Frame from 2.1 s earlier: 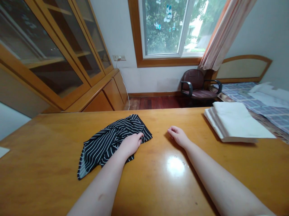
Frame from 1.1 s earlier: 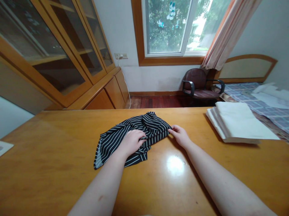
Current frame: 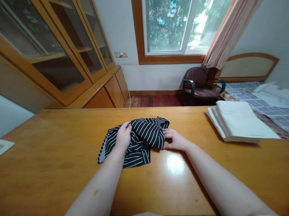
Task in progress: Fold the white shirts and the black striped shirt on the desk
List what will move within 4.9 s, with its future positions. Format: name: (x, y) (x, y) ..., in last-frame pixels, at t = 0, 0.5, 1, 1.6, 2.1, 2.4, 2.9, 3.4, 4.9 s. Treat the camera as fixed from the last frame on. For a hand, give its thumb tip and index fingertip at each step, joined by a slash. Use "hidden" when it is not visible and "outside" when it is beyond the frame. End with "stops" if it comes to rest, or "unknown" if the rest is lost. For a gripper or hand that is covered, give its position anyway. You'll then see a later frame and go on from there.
black striped shirt: (138, 139) (133, 135) (134, 134) (137, 135) (134, 130) (136, 126) (142, 133) (144, 134) (144, 133)
left hand: (132, 124)/(135, 122) (123, 121)/(125, 119) (114, 121)/(114, 121) (122, 122)/(119, 117) (145, 150)/(153, 143) (137, 137)/(144, 135) (115, 124)/(117, 123) (129, 126)/(131, 120) (139, 135)/(142, 129)
right hand: (163, 148)/(161, 143) (172, 126)/(172, 127) (183, 121)/(184, 122) (181, 120)/(179, 118) (165, 136)/(164, 133) (171, 128)/(170, 128) (180, 123)/(179, 122) (180, 122)/(181, 119) (166, 140)/(162, 131)

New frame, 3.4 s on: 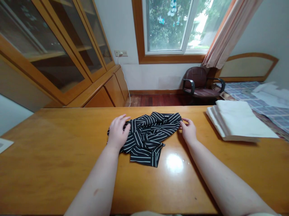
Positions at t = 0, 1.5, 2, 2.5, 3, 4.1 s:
black striped shirt: (144, 133) (144, 132) (141, 131) (137, 126) (140, 125) (142, 128)
left hand: (129, 125)/(131, 119) (139, 134)/(142, 128) (138, 136)/(133, 126) (136, 133)/(131, 125) (141, 136)/(142, 132) (136, 136)/(137, 129)
right hand: (180, 121)/(180, 118) (165, 139)/(162, 130) (166, 134)/(164, 134) (186, 124)/(182, 120) (164, 137)/(162, 123) (166, 134)/(164, 134)

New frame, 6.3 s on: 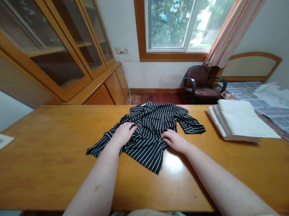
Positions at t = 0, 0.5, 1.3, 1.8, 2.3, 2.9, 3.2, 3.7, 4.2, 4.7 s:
black striped shirt: (148, 132) (149, 131) (151, 130) (150, 130) (150, 131) (149, 128) (151, 127) (150, 124) (150, 126) (150, 139)
left hand: (136, 126)/(135, 124) (136, 130)/(130, 122) (134, 126)/(131, 124) (127, 129)/(120, 123) (140, 129)/(138, 124) (132, 126)/(129, 121) (144, 144)/(148, 131) (136, 132)/(139, 130) (141, 136)/(139, 138) (137, 131)/(134, 131)
right hand: (164, 140)/(161, 141) (172, 126)/(177, 134) (163, 147)/(160, 130) (169, 149)/(163, 128) (172, 153)/(163, 130) (171, 136)/(169, 134) (174, 126)/(172, 128) (173, 128)/(172, 125) (169, 132)/(166, 133) (171, 130)/(174, 131)

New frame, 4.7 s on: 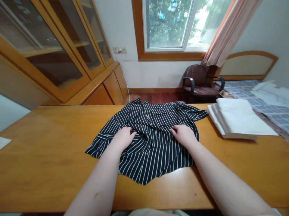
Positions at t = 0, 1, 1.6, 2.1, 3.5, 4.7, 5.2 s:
black striped shirt: (149, 138) (149, 137) (149, 136) (150, 138) (148, 138) (150, 146) (150, 148)
left hand: (136, 130)/(133, 131) (126, 129)/(119, 128) (130, 126)/(128, 128) (134, 131)/(129, 137) (132, 127)/(129, 120) (144, 145)/(145, 132) unknown
right hand: (170, 129)/(173, 130) (166, 136)/(167, 123) (166, 135)/(167, 123) unknown

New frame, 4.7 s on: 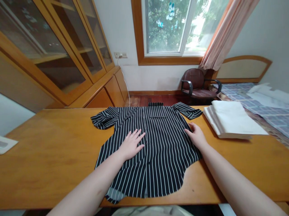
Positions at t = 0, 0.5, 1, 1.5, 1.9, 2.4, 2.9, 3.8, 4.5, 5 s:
black striped shirt: (150, 146) (151, 147) (151, 148) (152, 148) (150, 148) (150, 148) (150, 149) (150, 151) (152, 153) (152, 154)
right hand: (184, 129)/(187, 123) (196, 158)/(193, 158) (184, 135)/(184, 132) (170, 128)/(172, 120) stops

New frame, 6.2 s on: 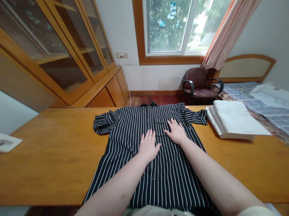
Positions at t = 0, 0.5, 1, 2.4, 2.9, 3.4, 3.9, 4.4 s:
left hand: (160, 143)/(155, 131) (161, 148)/(156, 134) (162, 148)/(157, 137) (144, 133)/(138, 125) (165, 139)/(162, 127) stops

